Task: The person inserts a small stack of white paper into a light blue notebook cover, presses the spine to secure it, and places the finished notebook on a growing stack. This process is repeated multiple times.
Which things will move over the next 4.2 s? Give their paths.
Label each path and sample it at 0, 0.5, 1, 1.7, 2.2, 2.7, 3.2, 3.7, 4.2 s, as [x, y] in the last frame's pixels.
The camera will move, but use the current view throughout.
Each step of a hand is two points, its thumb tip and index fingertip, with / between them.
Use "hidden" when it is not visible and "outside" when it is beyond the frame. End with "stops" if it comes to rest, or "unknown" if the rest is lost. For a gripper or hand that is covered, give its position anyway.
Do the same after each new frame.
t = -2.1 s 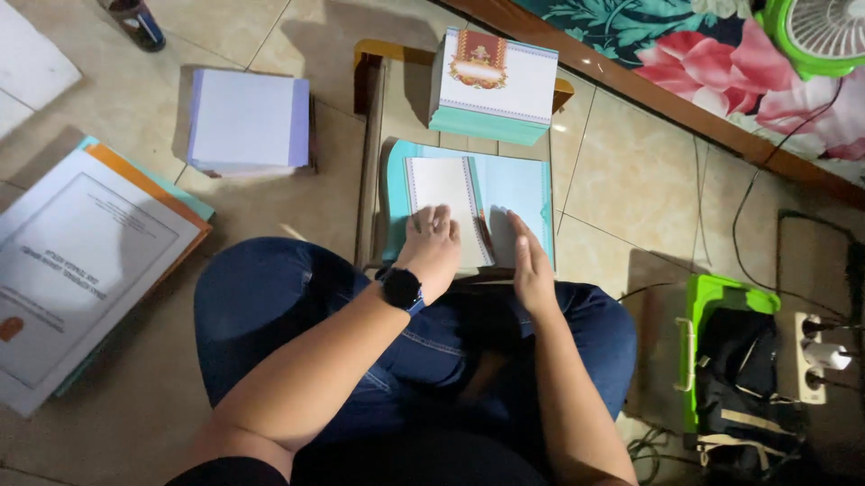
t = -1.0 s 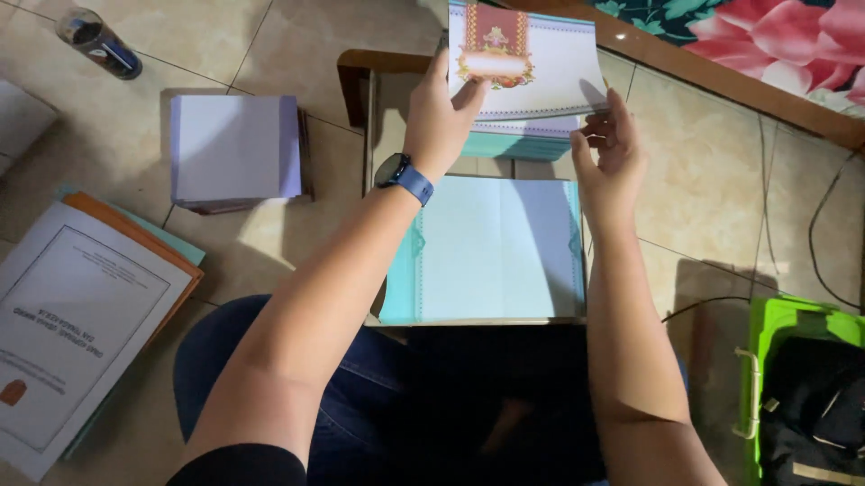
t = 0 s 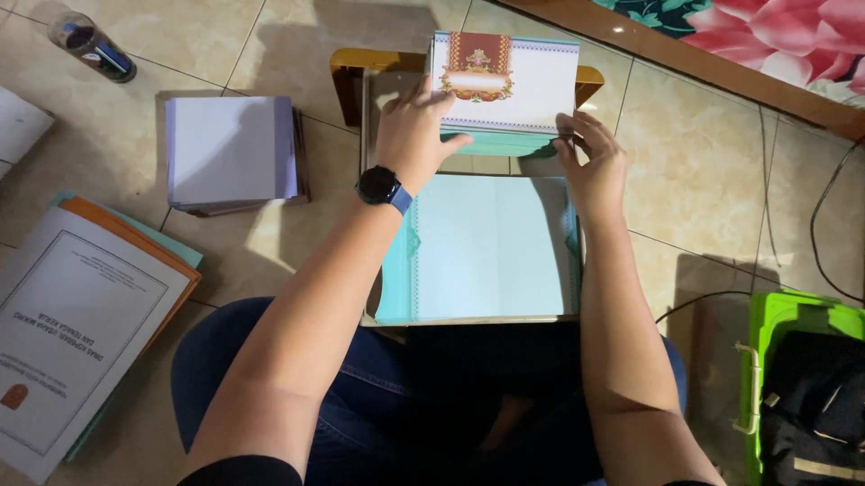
left hand: [466, 138]/[452, 97] [474, 138]/[447, 116] [497, 88]/[489, 37] [497, 95]/[494, 50] [535, 136]/[554, 76] [498, 254]/[495, 209] [510, 278]/[495, 222] [523, 320]/[501, 230] [507, 270]/[492, 229]
right hand: [558, 147]/[563, 119] [561, 144]/[558, 126] [558, 145]/[553, 132] [510, 93]/[550, 47] [507, 255]/[544, 213] [537, 251]/[576, 221] [546, 247]/[571, 228] [565, 258]/[578, 233] [583, 248]/[573, 231]

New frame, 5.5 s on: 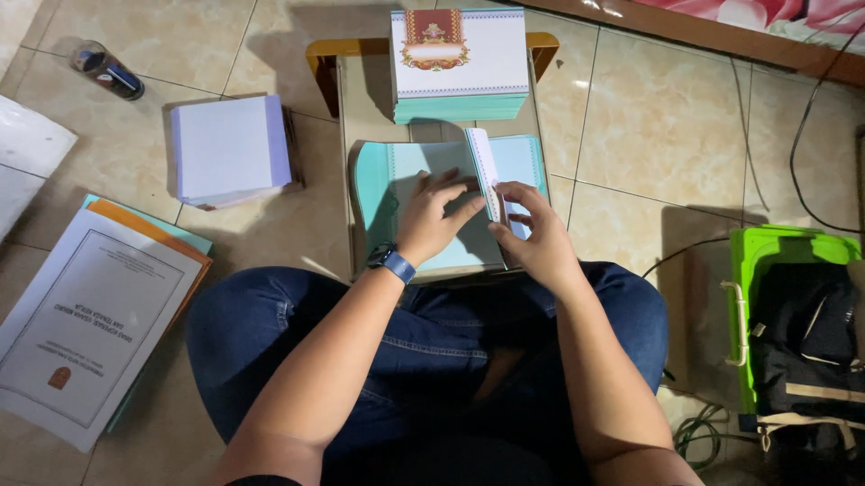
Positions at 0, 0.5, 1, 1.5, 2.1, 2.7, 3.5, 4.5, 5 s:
teal and white folding card with red ornament: [439, 205] [435, 195] [416, 203] [414, 198] [415, 199] [425, 201] [408, 225] [434, 211] [416, 213]
left hand: [487, 198]/[479, 193] [433, 180]/[439, 172] [434, 189]/[442, 151] [433, 191]/[434, 157] [425, 191]/[431, 156] [429, 187]/[432, 161] [446, 246]/[450, 197] [444, 206]/[448, 179] [434, 201]/[426, 166]
right hand: [491, 229]/[497, 191] [534, 204]/[548, 169] [458, 238]/[450, 203] [440, 174]/[449, 136] [437, 191]/[449, 152] [498, 216]/[510, 175] [573, 186]/[555, 170] [478, 216]/[484, 190] [470, 230]/[447, 205]

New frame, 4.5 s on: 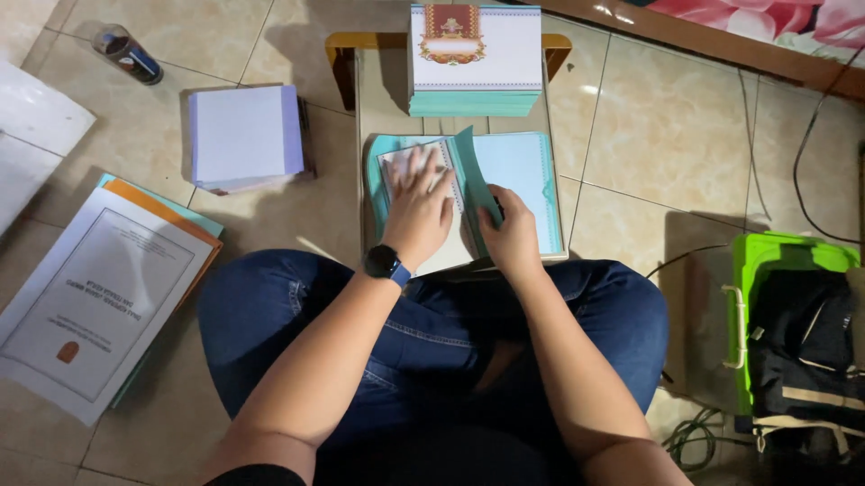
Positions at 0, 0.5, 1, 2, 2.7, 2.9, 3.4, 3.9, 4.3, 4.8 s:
teal and white folding card with red ornament: [439, 203] [421, 204] [421, 203] [433, 201] [419, 202] [415, 206] [422, 205] [417, 207] [416, 204] [497, 134]
left hand: [449, 199]/[453, 172] [439, 192]/[433, 159] [430, 195]/[427, 164] [447, 205]/[465, 203] [428, 190]/[428, 164] [423, 188]/[415, 156] [419, 190]/[410, 156] [458, 255]/[443, 189] [421, 261]/[442, 229] [449, 157]/[459, 148]
right hand: [482, 209]/[489, 185] [473, 222]/[453, 197] [449, 183]/[430, 148] [511, 188]/[496, 179] [466, 225]/[461, 204] [456, 222]/[443, 195] [440, 183]/[428, 149] [462, 248]/[452, 204] [516, 216]/[506, 184] [536, 162]/[535, 158]

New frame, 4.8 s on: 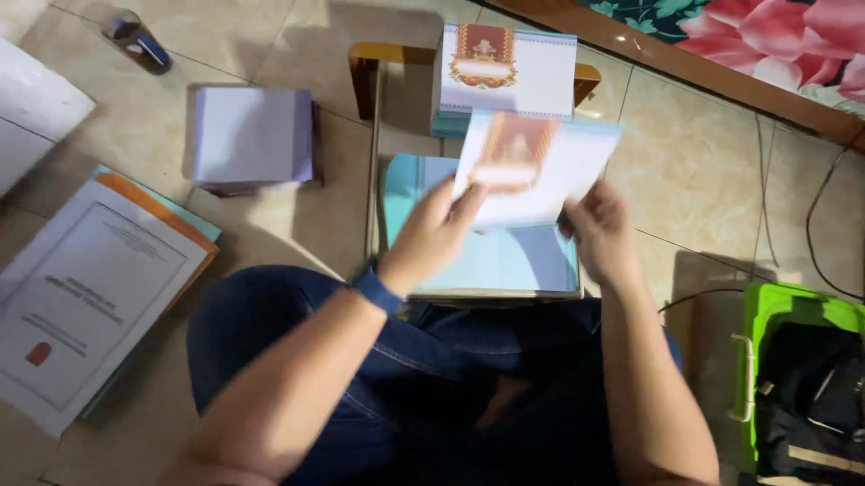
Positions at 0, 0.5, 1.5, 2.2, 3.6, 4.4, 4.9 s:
teal and white folding card with red ornament: [534, 170] [509, 80] stops
teal and white folding card with red ornament: [484, 250] [484, 250] [484, 250] [484, 250] [485, 223] [451, 225] [443, 220]
left hand: [485, 194]/[494, 183] [475, 129]/[461, 77] [475, 123]/[450, 93] [523, 354]/[535, 355] [518, 284]/[501, 215] [448, 175]/[437, 134] [463, 212]/[465, 178]
right hand: [567, 198]/[566, 194] [567, 114]/[583, 77] [543, 131]/[557, 98] [598, 191]/[600, 172] [560, 239]/[579, 224] [484, 266]/[478, 242] [485, 219]/[479, 181]

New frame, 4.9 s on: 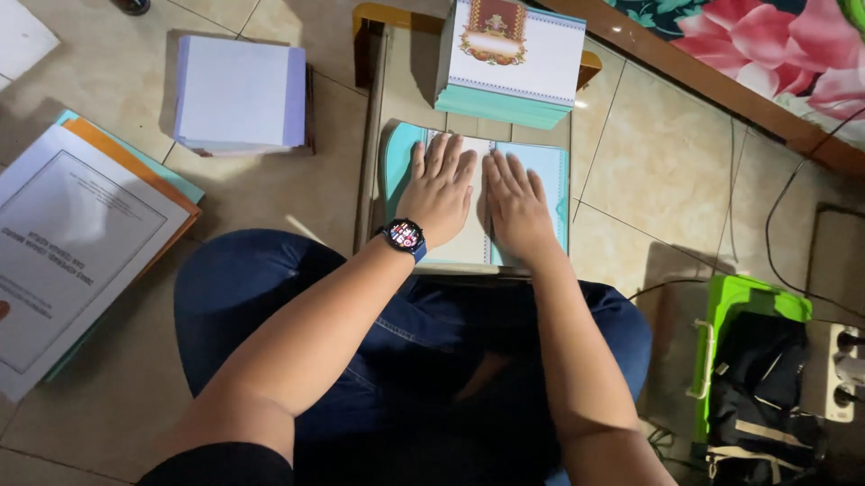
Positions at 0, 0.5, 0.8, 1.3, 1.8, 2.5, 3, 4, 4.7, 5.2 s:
teal and white folding card with red ornament: [443, 196] [444, 201] [451, 201] [446, 229] [488, 206] [461, 209] [453, 204] [474, 212] [463, 211] [462, 214]
left hand: [468, 188]/[472, 153] [462, 184]/[470, 151] [490, 213]/[512, 199] [475, 193]/[483, 177] [446, 176]/[428, 116] [470, 189]/[473, 158] [464, 190]/[463, 154] [484, 209]/[504, 203] [479, 195]/[488, 195] [478, 195]/[479, 159]
right hand: [489, 197]/[486, 157] [481, 254]/[495, 198] [511, 260]/[537, 188] [566, 224]/[558, 186] [521, 233]/[536, 193] [500, 228]/[489, 211] [485, 176]/[471, 143] [547, 210]/[538, 199] [510, 228]/[500, 229] [497, 235]/[502, 212]

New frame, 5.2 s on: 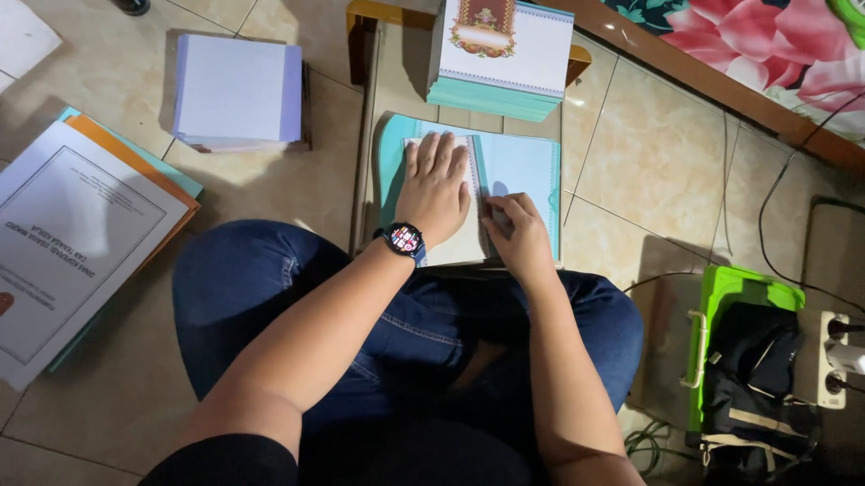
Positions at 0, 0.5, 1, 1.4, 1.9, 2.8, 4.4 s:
teal and white folding card with red ornament: [447, 200] [445, 198] [450, 196] [445, 196] [537, 185] [507, 44] [552, 43]
left hand: [464, 183]/[464, 148] [460, 180]/[462, 146] [455, 177]/[457, 142] [458, 286]/[474, 205] [488, 194]/[490, 200] [468, 89]/[456, 44] [449, 75]/[448, 41]
right hand: [483, 222]/[488, 200] [475, 207]/[472, 167] [475, 204]/[478, 163] [498, 229]/[505, 189] [551, 212]/[582, 175] [535, 91]/[560, 53] [362, 421]/[286, 336]

